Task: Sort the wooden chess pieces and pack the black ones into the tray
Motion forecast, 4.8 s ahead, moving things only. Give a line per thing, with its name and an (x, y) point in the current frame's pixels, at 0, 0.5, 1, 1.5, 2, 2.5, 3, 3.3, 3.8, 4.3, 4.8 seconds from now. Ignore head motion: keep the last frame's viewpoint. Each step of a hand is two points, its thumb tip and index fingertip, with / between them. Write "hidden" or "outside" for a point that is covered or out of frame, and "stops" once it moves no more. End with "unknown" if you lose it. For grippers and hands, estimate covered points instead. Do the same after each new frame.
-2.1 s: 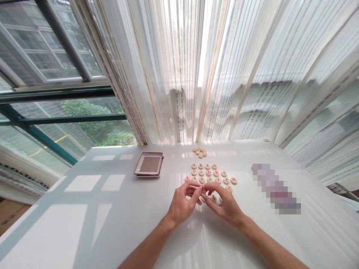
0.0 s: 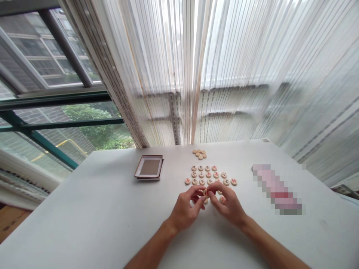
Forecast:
left hand: (207, 197)/(207, 189) (205, 193)/(205, 187) (205, 192)/(203, 190) (204, 193)/(204, 186) (207, 198)/(207, 189) (206, 196)/(205, 187) (204, 192)/(204, 187) (204, 193)/(203, 188) (200, 188)/(201, 188) (206, 195)/(204, 187) (207, 201)/(208, 190)
right hand: (210, 192)/(208, 192) (208, 195)/(206, 190) (206, 198)/(203, 193) (208, 194)/(205, 187) (208, 193)/(209, 191) (209, 193)/(206, 189) (207, 196)/(204, 188) (206, 196)/(203, 188) (206, 196)/(202, 188) (208, 193)/(205, 187) (207, 194)/(209, 193)

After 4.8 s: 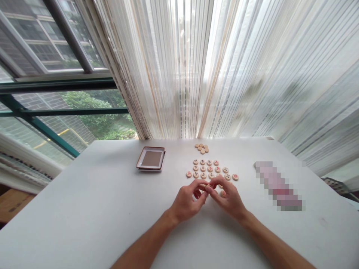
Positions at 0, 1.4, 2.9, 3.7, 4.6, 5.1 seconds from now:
round wooden chess piece with red character: (206, 187) (207, 187) (204, 184) (203, 182) (190, 161) (188, 164)
left hand: (209, 194)/(209, 184) (208, 192)/(209, 183) (205, 185)/(203, 183) (205, 182)/(203, 181) (193, 161)/(191, 159) (190, 163)/(190, 163)
right hand: (209, 187)/(211, 187) (213, 185)/(211, 185) (208, 190)/(205, 185) (208, 189)/(204, 183) (220, 178)/(217, 174) (221, 176)/(218, 174)

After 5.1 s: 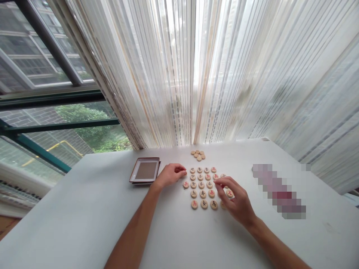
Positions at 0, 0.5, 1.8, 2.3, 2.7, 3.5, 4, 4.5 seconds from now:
round wooden chess piece with red character: (203, 157) (203, 157) (202, 156) (205, 156) (207, 167) (203, 190) (202, 193) (204, 195)
left hand: (187, 173)/(187, 172) (187, 174)/(188, 173) (186, 170)/(187, 170) (186, 166)/(188, 166) (196, 170)/(197, 168) (204, 196)/(204, 189) (200, 198)/(202, 191) (203, 204)/(204, 192)
right hand: (219, 186)/(215, 185) (218, 188)/(214, 185) (202, 157)/(201, 156) (204, 157)/(204, 156) (209, 171)/(209, 168) (207, 197)/(203, 193) (207, 197)/(203, 192) (208, 194)/(206, 194)

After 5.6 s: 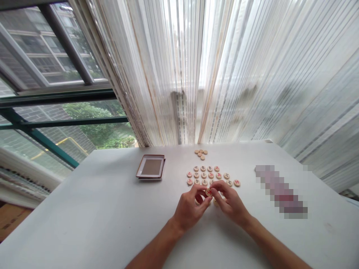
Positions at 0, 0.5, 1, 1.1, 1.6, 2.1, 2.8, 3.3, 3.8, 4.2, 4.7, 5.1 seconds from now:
round wooden chess piece with red character: (208, 192) (195, 179) (207, 191) (208, 192) (209, 189) (206, 187) (204, 189) (205, 187) (207, 192) stops
left hand: (211, 198)/(208, 190) (197, 183)/(193, 175) (211, 196)/(208, 190) (213, 197)/(209, 191) (211, 193)/(210, 190) (208, 193)/(206, 185) (207, 192)/(203, 189) (206, 193)/(206, 185) (210, 198)/(209, 190) (210, 198)/(210, 191) (206, 191)/(204, 189) (204, 189)/(204, 191)
right hand: (213, 189)/(211, 189) (215, 188)/(210, 182) (212, 191)/(210, 190) (212, 191)/(211, 191) (212, 189)/(213, 191) (211, 192)/(206, 186) (208, 195)/(203, 191) (211, 192)/(207, 187) (209, 193)/(209, 192) (210, 191)/(210, 193) (209, 196)/(206, 191) (208, 198)/(205, 189)

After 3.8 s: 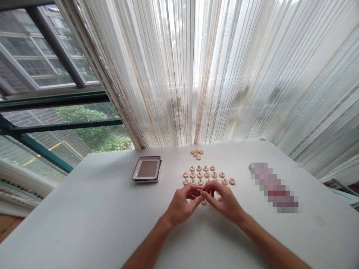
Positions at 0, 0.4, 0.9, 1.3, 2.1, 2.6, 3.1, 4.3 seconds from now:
left hand: (205, 197)/(204, 189) (205, 197)/(205, 191) (201, 191)/(199, 189) (199, 188)/(199, 191) (201, 191)/(198, 187) (201, 191)/(199, 186) (200, 190)/(199, 186) (198, 189)/(198, 186)

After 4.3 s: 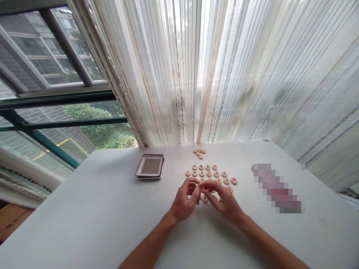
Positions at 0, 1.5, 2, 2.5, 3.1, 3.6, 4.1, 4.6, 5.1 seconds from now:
round wooden chess piece with red character: (201, 186) (185, 183) (188, 188) (187, 189) (187, 189) (187, 189) hidden hidden hidden
round wooden chess piece: (201, 157) (201, 157) (201, 157) (201, 157) (200, 157) (202, 157) (203, 192) stops
left hand: (200, 187)/(200, 184) (189, 182)/(188, 182) (190, 188)/(189, 188) (189, 189)/(189, 186) (186, 184)/(185, 184) (187, 184)/(189, 181) (199, 194)/(199, 186) (201, 195)/(202, 189) (205, 200)/(206, 190)
right hand: (205, 192)/(202, 185) (209, 189)/(205, 183) (209, 187)/(205, 185) (211, 186)/(207, 184) (202, 157)/(202, 155) (200, 158)/(199, 157) (205, 191)/(202, 188) (204, 191)/(201, 189) (206, 190)/(205, 191)

